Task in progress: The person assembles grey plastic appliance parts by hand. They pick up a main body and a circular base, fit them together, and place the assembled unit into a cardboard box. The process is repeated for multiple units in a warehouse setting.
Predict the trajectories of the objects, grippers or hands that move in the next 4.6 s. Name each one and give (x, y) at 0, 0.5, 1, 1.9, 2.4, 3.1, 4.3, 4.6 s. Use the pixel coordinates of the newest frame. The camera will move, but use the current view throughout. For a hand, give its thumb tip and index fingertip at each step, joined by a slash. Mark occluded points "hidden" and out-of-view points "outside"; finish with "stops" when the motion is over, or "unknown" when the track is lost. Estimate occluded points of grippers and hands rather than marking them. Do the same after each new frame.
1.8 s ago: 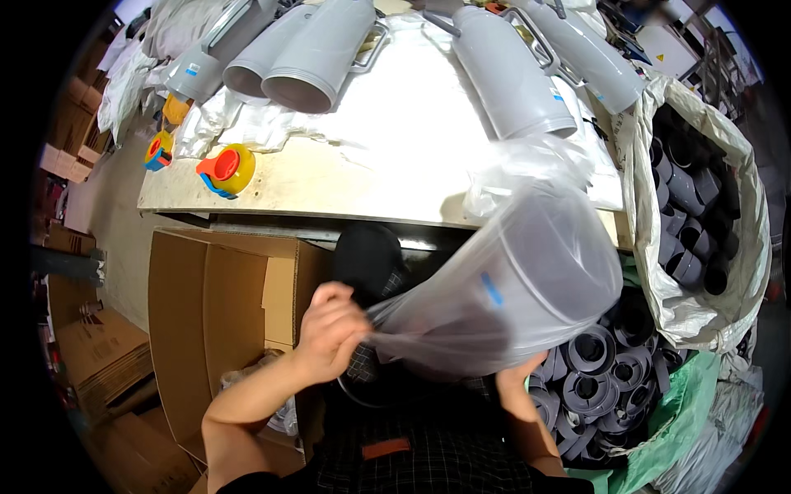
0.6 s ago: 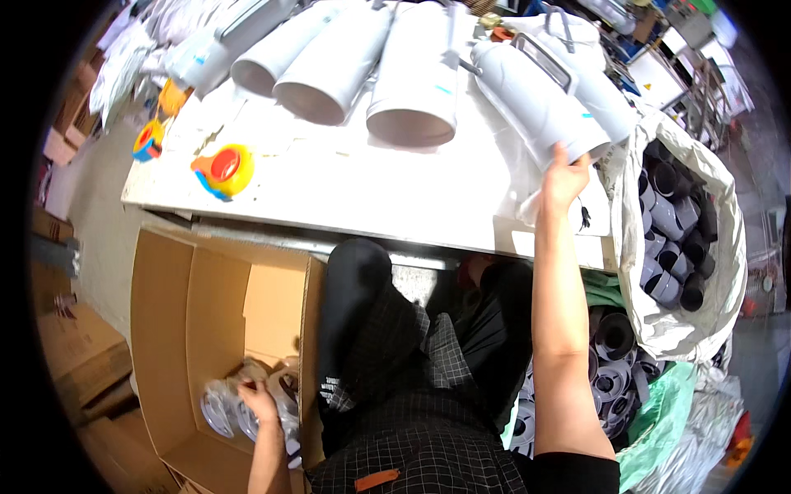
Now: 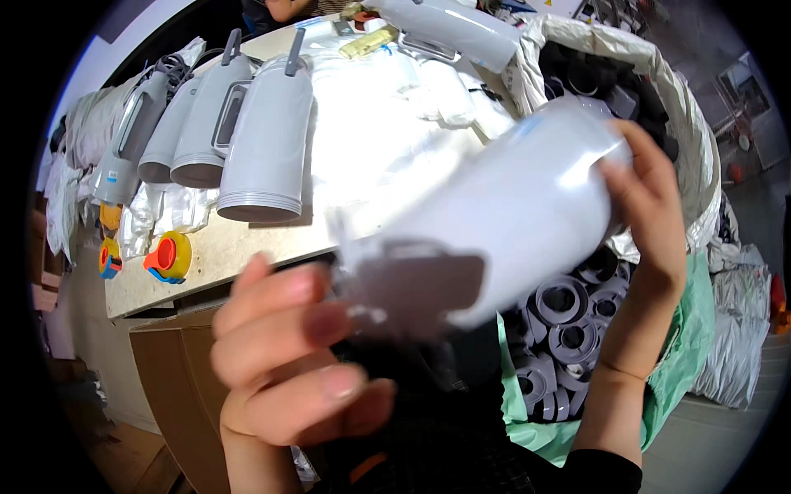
grey plastic thermos body: (488, 225) (348, 336) (329, 331) (370, 288) (364, 292) (310, 325) (376, 329) (386, 333)
bundle of plastic bags with black tie: (468, 175) (468, 201) (435, 87) (456, 151) stops
dark grey cup-shaped cap: hidden hidden hidden hidden (580, 127) (466, 345) hidden hidden
left hand: (388, 384)/(349, 360) (298, 304)/(279, 286) (269, 317)/(251, 306) (271, 302)/(275, 287) (262, 314)/(270, 305) (161, 316)/(186, 284) (305, 267)/(326, 160) (333, 274)/(336, 183)
right hand: (603, 156)/(589, 128) (499, 180)/(477, 154) (464, 123)/(466, 111) (562, 193)/(577, 180) (561, 145)/(597, 145) (480, 348)/(484, 317) (483, 257)/(456, 166) (497, 251)/(461, 188)

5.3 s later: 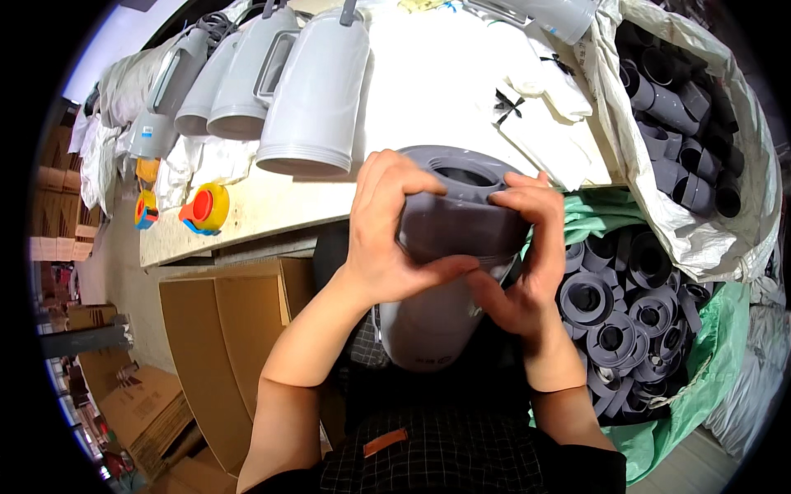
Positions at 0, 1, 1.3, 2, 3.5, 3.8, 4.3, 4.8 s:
grey plastic thermos body: (435, 303) (494, 294) (489, 296) (421, 259) hidden hidden hidden hidden
grey plastic thermos body: (315, 93) (315, 93) (315, 93) (315, 93) (402, 311) (410, 312) (380, 215) (359, 205)
dark grey cup-shaped cap: hidden hidden hidden hidden hidden hidden (671, 156) (595, 191)
dark grey circular base: (460, 200) (580, 267) (574, 263) (434, 124) hidden hidden hidden hidden
clear plastic bag: hidden (432, 123) (441, 131) (431, 215) hidden hidden hidden hidden
left hand: (456, 255)/(425, 181) (414, 112)/(421, 129) (456, 162)/(462, 179) (364, 388)/(370, 385) (295, 307)/(299, 259) (327, 305)/(326, 280) (262, 252)/(276, 233) (240, 271)/(254, 249)
right hand: (467, 267)/(508, 198) (466, 167)/(466, 156) (471, 184)/(464, 186) (453, 338)/(463, 305) (456, 327)/(434, 284) (635, 173)/(634, 162) (649, 159)/(670, 146) (606, 210)/(625, 179)

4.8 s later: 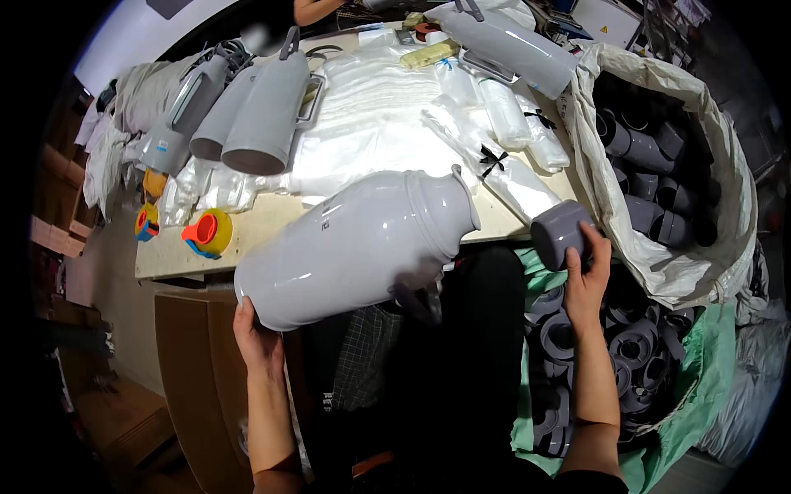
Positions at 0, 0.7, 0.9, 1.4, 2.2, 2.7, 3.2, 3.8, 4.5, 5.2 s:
grey plastic thermos body: (352, 249) (327, 307) (354, 317) (432, 311) (403, 370) (412, 332) (422, 315) (485, 371) (461, 352) (473, 317)
dark grey cup-shaped cap: (562, 235) (485, 357) hidden hidden hidden hidden hidden hidden hidden (377, 389)
dark grey circular base: hidden hidden (568, 332) (581, 225) (394, 261) (413, 244) (453, 237) (567, 330) (535, 301) (543, 236)
clear plastic bag: hidden hidden hidden hidden hidden hidden hidden hidden (424, 184) (454, 200)
left hand: (243, 296)/(256, 279) (196, 321)/(206, 280) (268, 296)/(290, 280) (408, 260)/(413, 169) (392, 329)/(351, 249) (396, 210)/(386, 221) (424, 187)/(428, 212) (389, 305)/(395, 316) (410, 174)/(421, 191) (473, 243)/(474, 258)
right hand: (572, 250)/(590, 221) (503, 339)/(485, 324) (557, 328)/(564, 320) (576, 271)/(601, 250) (402, 338)/(460, 252) (399, 269)/(428, 223) (438, 253)/(466, 221) (621, 284)/(597, 291) (438, 224)/(443, 208) (587, 248)/(575, 244)

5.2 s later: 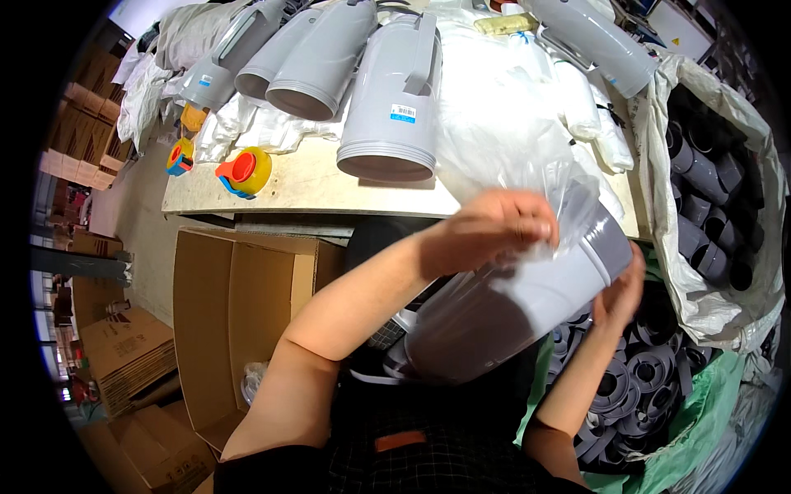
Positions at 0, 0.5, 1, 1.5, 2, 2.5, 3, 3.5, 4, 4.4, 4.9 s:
grey plastic thermos body: (507, 303) (505, 322) (564, 322) (510, 283) (498, 279) (473, 300) (235, 347) (333, 314) hidden hidden hidden
grey plastic thermos body: (393, 99) (393, 99) (393, 99) (393, 99) (393, 99) (393, 99) (393, 99) (383, 121) (544, 341) (427, 325) (428, 213)
dark grey circular base: (599, 237) (597, 299) (617, 291) (585, 208) (575, 205) (542, 200) (178, 313) hidden hidden hidden hidden
clear plastic bag: (525, 179) (537, 206) (586, 287) (565, 223) (572, 233) (499, 281) (230, 344) (332, 308) hidden hidden hidden
left hand: (554, 231)/(546, 247) (512, 190)/(511, 201) (503, 323)/(504, 316) (392, 312)/(359, 222) (534, 176)/(537, 159) (368, 405)/(374, 403) (353, 379)/(356, 370) (337, 279)/(334, 282) (440, 354)/(423, 280) (354, 295)/(354, 269) (314, 206)/(330, 196)
right hand: (639, 261)/(628, 254) (574, 296)/(562, 290) (623, 289)/(612, 281) (530, 336)/(528, 323) (550, 325)/(545, 315) (484, 374)/(490, 355) (299, 352)/(283, 308) (379, 169)/(382, 121) (570, 233)/(562, 222) (685, 207)/(692, 201) (680, 170)/(688, 159)

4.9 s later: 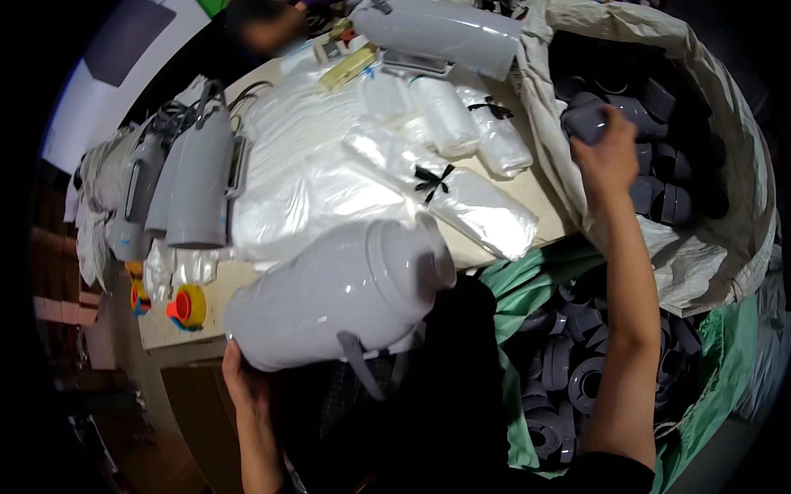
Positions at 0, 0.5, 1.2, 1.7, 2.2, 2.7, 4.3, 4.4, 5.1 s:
grey plastic thermos body: (336, 296) (332, 351) (355, 370) (359, 409) (369, 414) (362, 429) (449, 387) (451, 384) (407, 338)
dark grey cup-shaped cap: (587, 121) (434, 397) hidden hidden hidden hidden hidden hidden hidden
dark grey circular base: hidden hidden (573, 381) (323, 379) (302, 375) (311, 376) (520, 352) (521, 351) (401, 247)
clear plastic bag: hidden hidden hidden hidden hidden hidden (334, 242) (337, 254) (386, 333)
left hand: (226, 344)/(240, 324) (233, 367)/(246, 355) (239, 373)/(241, 367) (250, 439)/(270, 286) (258, 436)/(245, 297) (327, 412)/(254, 358) (343, 284)/(358, 289) (354, 296)/(366, 301) (309, 448)/(311, 449)
right hand: (581, 130)/(588, 111) (486, 402)/(468, 327) (582, 376)/(593, 355) (381, 429)/(402, 301) (374, 439)/(410, 294) (337, 426)/(377, 358) (408, 273)/(406, 256) (411, 273)/(409, 255) (425, 416)/(429, 383)

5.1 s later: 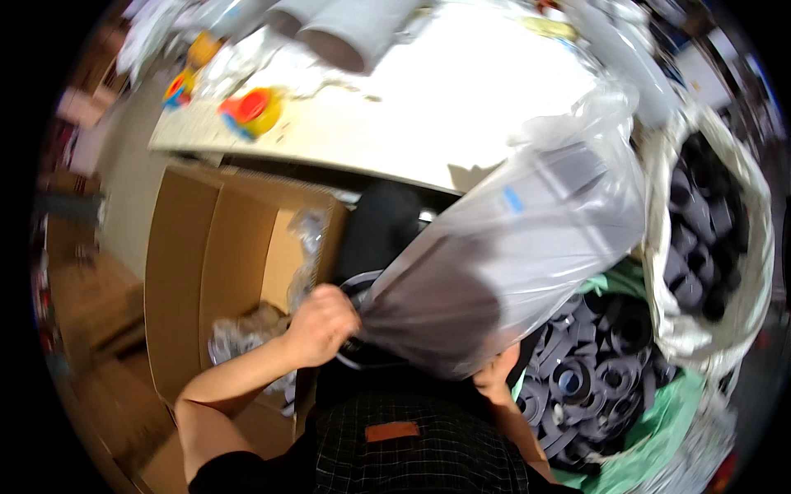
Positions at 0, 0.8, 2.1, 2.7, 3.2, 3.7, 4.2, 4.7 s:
grey plastic thermos body: (501, 259) (269, 339) hidden hidden hidden hidden hidden hidden
grey plastic thermos body: (624, 59) (624, 59) (487, 267) (600, 247) (617, 323) (607, 298) (529, 215) (469, 174)
large white sack of caps: (707, 235) (707, 235) (707, 235) (684, 243) (697, 265) (673, 262) (665, 267) (665, 267)
dark grey cup-shaped cap: hidden hidden hidden hidden hidden hidden (659, 304) (600, 306)
clear plastic bag: (519, 241) (270, 334) hidden hidden hidden hidden hidden hidden
left hand: (357, 324)/(353, 327) (233, 325)/(243, 323) (558, 203)/(560, 182) (658, 173)/(641, 168) (652, 272)/(649, 268) (645, 248)/(635, 247) (528, 148)/(526, 147) (361, 147)/(378, 138)
right hand: (487, 337)/(500, 308) (502, 202)/(512, 182) (605, 203)/(595, 199) (755, 223)/(770, 233) (733, 373)/(733, 363) (736, 313)/(734, 310) (658, 301)/(684, 294) (626, 331)/(633, 299)

